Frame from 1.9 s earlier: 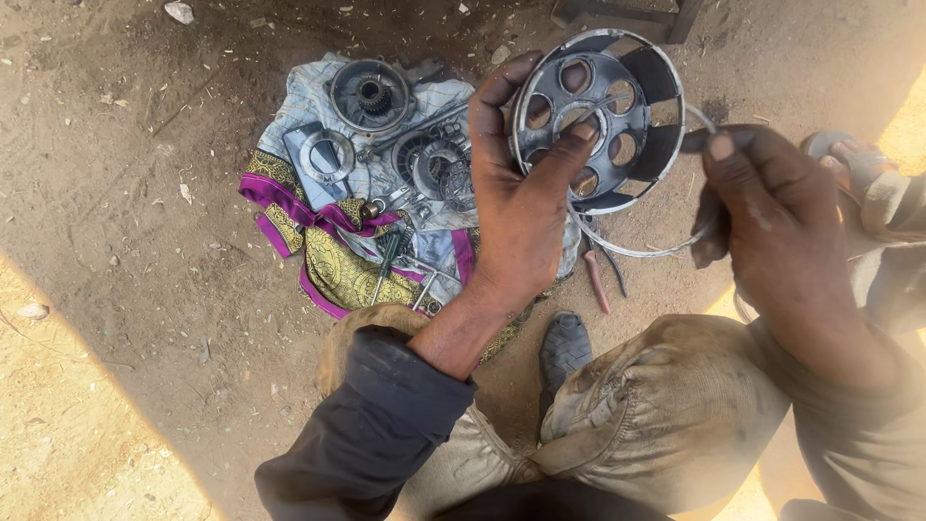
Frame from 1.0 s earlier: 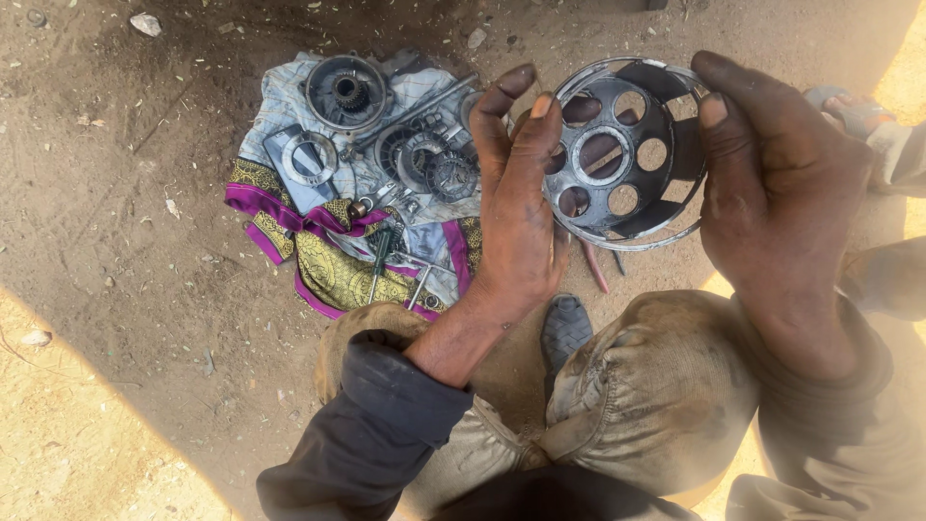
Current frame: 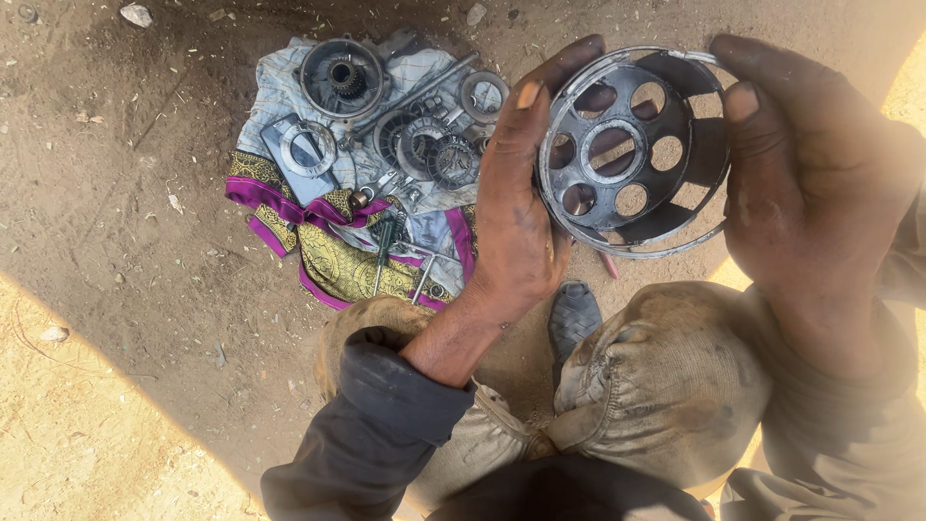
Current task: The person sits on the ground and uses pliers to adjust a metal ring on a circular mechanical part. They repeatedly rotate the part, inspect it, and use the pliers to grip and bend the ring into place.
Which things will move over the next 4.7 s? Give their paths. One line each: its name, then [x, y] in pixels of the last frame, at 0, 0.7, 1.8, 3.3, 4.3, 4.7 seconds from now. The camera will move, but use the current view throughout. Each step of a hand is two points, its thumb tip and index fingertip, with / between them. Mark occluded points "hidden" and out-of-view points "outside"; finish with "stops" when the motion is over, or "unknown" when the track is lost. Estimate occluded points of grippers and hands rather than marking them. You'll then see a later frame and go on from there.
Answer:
perforated metal clutch basket: [634, 149] [641, 154] [647, 158] [638, 169] [642, 226] [644, 250]
thin metal retaining ring: [638, 153] [653, 160] [650, 162] [644, 171] [652, 231] [650, 252]
left hand: [524, 98]/[586, 76] [523, 100]/[598, 76] [588, 128]/[600, 79] [602, 119]/[626, 73] [662, 169]/[664, 143] [681, 191]/[686, 176]
right hand: [751, 108]/[735, 75] [776, 101]/[764, 69] [750, 104]/[744, 80] [753, 124]/[748, 99] [713, 177]/[731, 199] [702, 194]/[745, 228]

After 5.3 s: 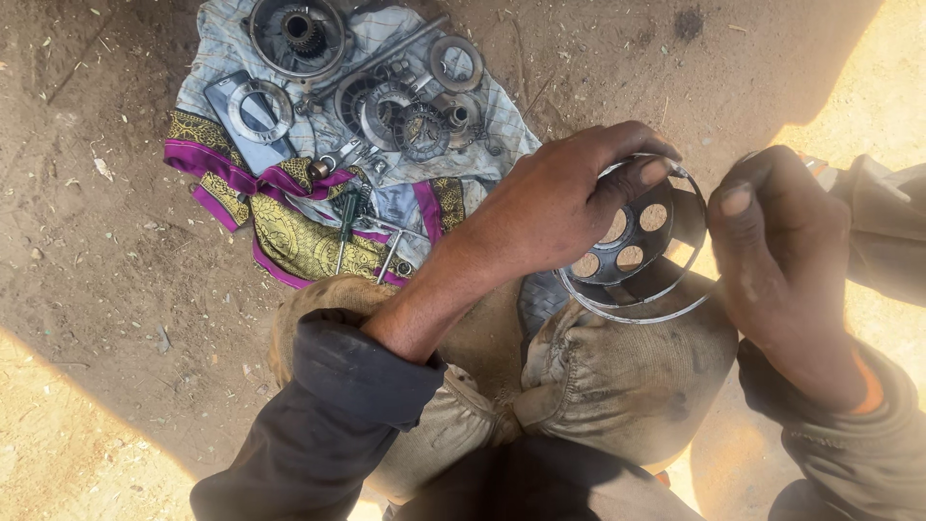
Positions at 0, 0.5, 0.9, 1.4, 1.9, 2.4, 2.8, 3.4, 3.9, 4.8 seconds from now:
perforated metal clutch basket: [631, 232] [627, 234] [626, 236] [626, 239] [644, 231] [634, 230] [627, 227] [627, 236] [632, 248] [637, 251]
left hand: [661, 173]/[666, 158] [672, 178]/[672, 166] [667, 178]/[668, 168] [682, 191]/[677, 163] [640, 124]/[663, 145] [650, 117]/[630, 182] [645, 134]/[636, 170] [680, 150]/[651, 167] [688, 209]/[644, 169] [693, 212]/[654, 173]
right hand: [724, 186]/[723, 210] [711, 182]/[756, 188] [686, 183]/[723, 187] [684, 184]/[738, 183] [742, 231]/[739, 200] [699, 218]/[670, 193] [694, 217]/[675, 201] [692, 225]/[677, 207] [713, 239]/[694, 198] [730, 270]/[683, 231]

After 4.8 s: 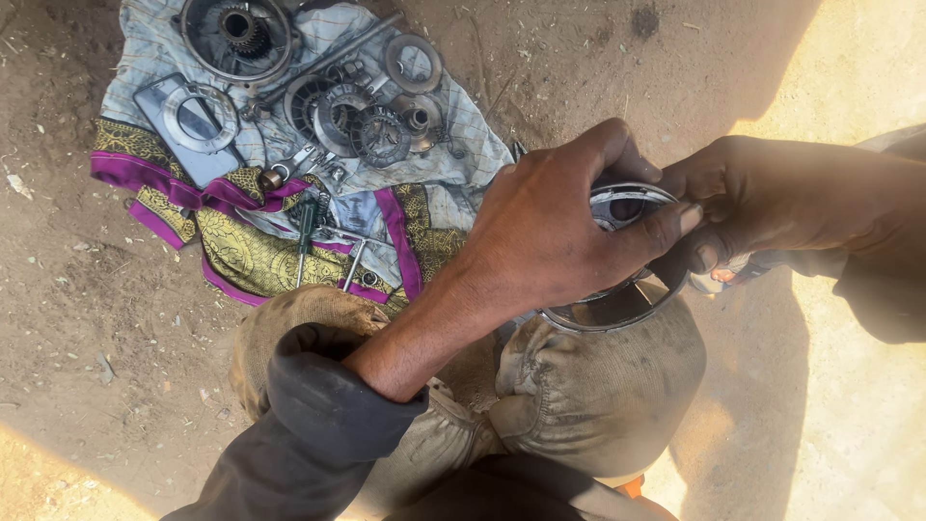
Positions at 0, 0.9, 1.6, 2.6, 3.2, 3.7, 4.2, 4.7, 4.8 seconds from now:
perforated metal clutch basket: [615, 258] [600, 257] [610, 247] [602, 253] [602, 260] [606, 261] [541, 164] [452, 118] [464, 120]
thin metal retaining ring: [615, 258] [600, 257] [611, 248] [604, 257] [602, 265] [608, 264] [545, 165] [460, 123] [470, 125]
left hand: [674, 225]/[632, 183] [660, 222]/[618, 184] [638, 165]/[622, 177] [540, 101]/[643, 175] [564, 105]/[643, 163] [570, 90]/[639, 185] [447, 44]/[533, 54] [411, 134]/[414, 7] [419, 131]/[434, 4]
right hand: [702, 270]/[653, 231] [669, 252]/[625, 218] [670, 200]/[703, 196] [660, 190]/[696, 199] [672, 151]/[703, 223] [751, 142]/[713, 203] [670, 163]/[676, 174] [509, 216]/[526, 194] [536, 221]/[553, 197]

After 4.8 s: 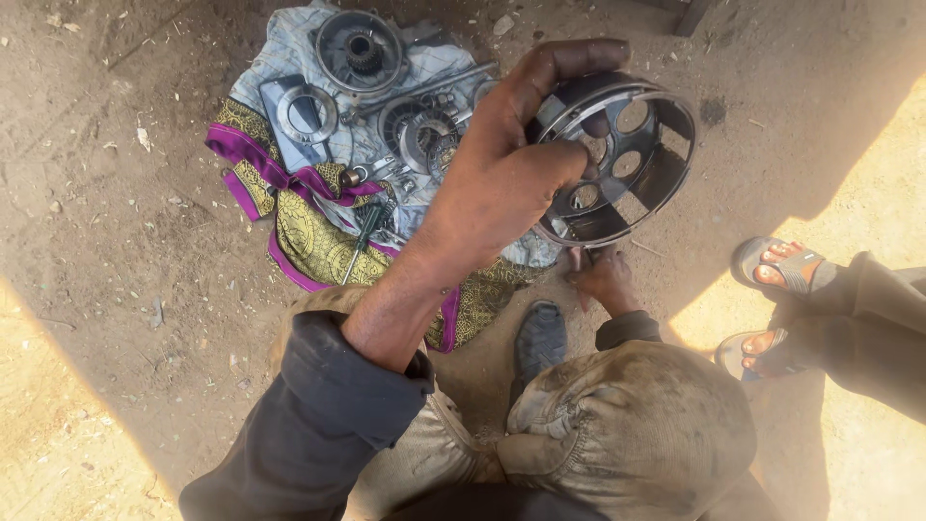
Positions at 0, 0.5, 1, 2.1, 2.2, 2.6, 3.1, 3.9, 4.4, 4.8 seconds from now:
perforated metal clutch basket: [611, 159] [636, 194] [694, 176] [716, 282] [713, 289] [723, 293] [721, 288] [728, 290] [721, 291] [732, 299]
thin metal retaining ring: [615, 165] [635, 196] [698, 175] [720, 271] [717, 284] [725, 295] [725, 285] [727, 292] [720, 295] [729, 307]
red-handled pliers: [582, 258] [715, 269] [779, 302] [787, 387] [788, 397] [787, 405] [763, 389] [895, 358] [876, 320] [838, 327]
left hand: [567, 161]/[610, 59] [600, 175]/[645, 112] [632, 197]/[710, 121] [688, 282]/[763, 250] [681, 289]/[759, 262] [691, 299]/[767, 266] [717, 302]/[767, 248] [751, 233]/[734, 231] [739, 230]/[708, 223] [739, 251]/[724, 233]
right hand: [605, 268]/[626, 250] [747, 336]/[745, 325] [862, 404]/[760, 373] [812, 454]/[743, 438] [810, 453]/[742, 440] [802, 458]/[734, 446] [782, 485]/[734, 468] [875, 423]/[905, 388] [863, 370]/[892, 321] [828, 360]/[863, 331]

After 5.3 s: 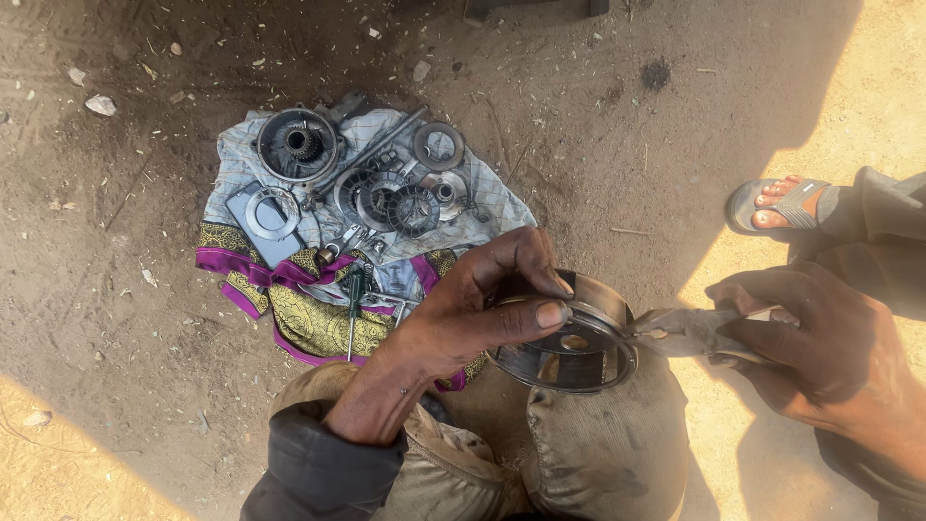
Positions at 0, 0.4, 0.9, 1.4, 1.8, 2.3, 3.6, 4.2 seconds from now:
perforated metal clutch basket: [566, 330] [570, 329] [564, 327] [551, 329] [542, 324] [533, 325] [510, 330] [489, 353]
thin metal retaining ring: [563, 343] [569, 345] [562, 337] [551, 332] [542, 325] [533, 327] [510, 331] [493, 355]
red-handled pliers: [712, 334] [799, 348] [785, 352] [839, 326] [719, 333] [788, 311] [680, 320] [711, 288]
left hand: [557, 314]/[543, 303] [557, 331]/[546, 313] [564, 311]/[545, 297] [561, 288]/[549, 275] [560, 280]/[557, 267] [543, 275]/[549, 270] [443, 218]/[543, 261] [522, 277]/[432, 225]
right hand: [716, 363]/[730, 332] [762, 346]/[750, 335] [768, 377]/[755, 339] [820, 365]/[830, 322] [770, 391]/[754, 349] [771, 374]/[763, 349] [692, 377]/[698, 329] [676, 319]/[680, 282]

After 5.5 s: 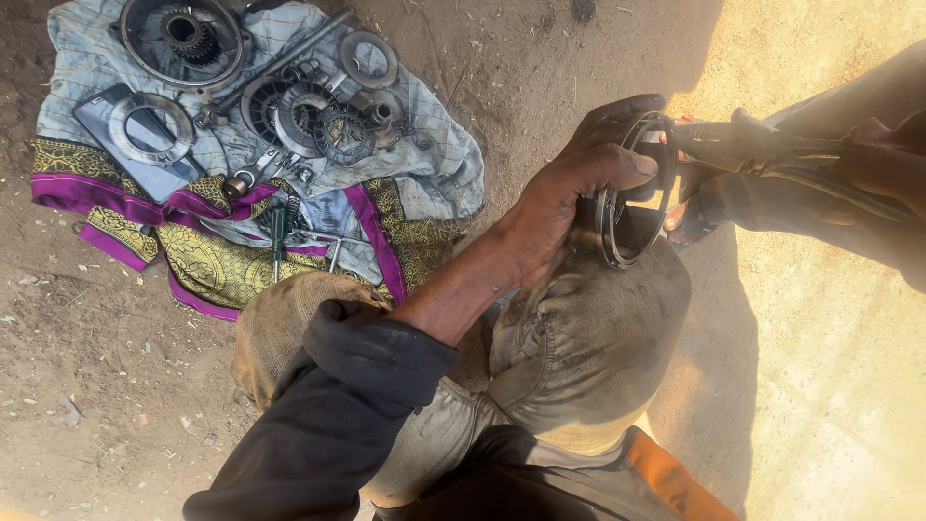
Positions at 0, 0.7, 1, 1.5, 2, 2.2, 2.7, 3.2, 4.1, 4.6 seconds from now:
perforated metal clutch basket: [622, 191] [632, 179] [638, 177] [649, 167] [628, 174] [626, 167] [628, 143] [608, 148] [587, 139] [586, 156]
thin metal retaining ring: [638, 191] [653, 184] [657, 183] [672, 176] [648, 182] [644, 175] [644, 147] [613, 151] [590, 144] [591, 159]
red-handled pliers: [760, 151] [781, 135] [797, 149] [807, 174] [758, 162] [747, 159] [710, 209] [778, 171] [712, 138] [704, 115]
left hand: [636, 168]/[652, 103] [649, 187]/[655, 107] [644, 224]/[671, 95] [659, 242]/[681, 103] [640, 200]/[659, 107] [635, 184]/[646, 97] [611, 152]/[647, 53] [539, 160]/[639, 56] [534, 139]/[615, 39] [557, 172]/[602, 61]
right hand: [765, 139]/[764, 106] [795, 157]/[794, 119] [779, 162]/[783, 120] [846, 157]/[857, 102] [807, 189]/[814, 169] [822, 206]/[816, 177] [771, 264]/[766, 235] [746, 238]/[769, 232] [701, 197]/[728, 142] [748, 140]/[744, 105]

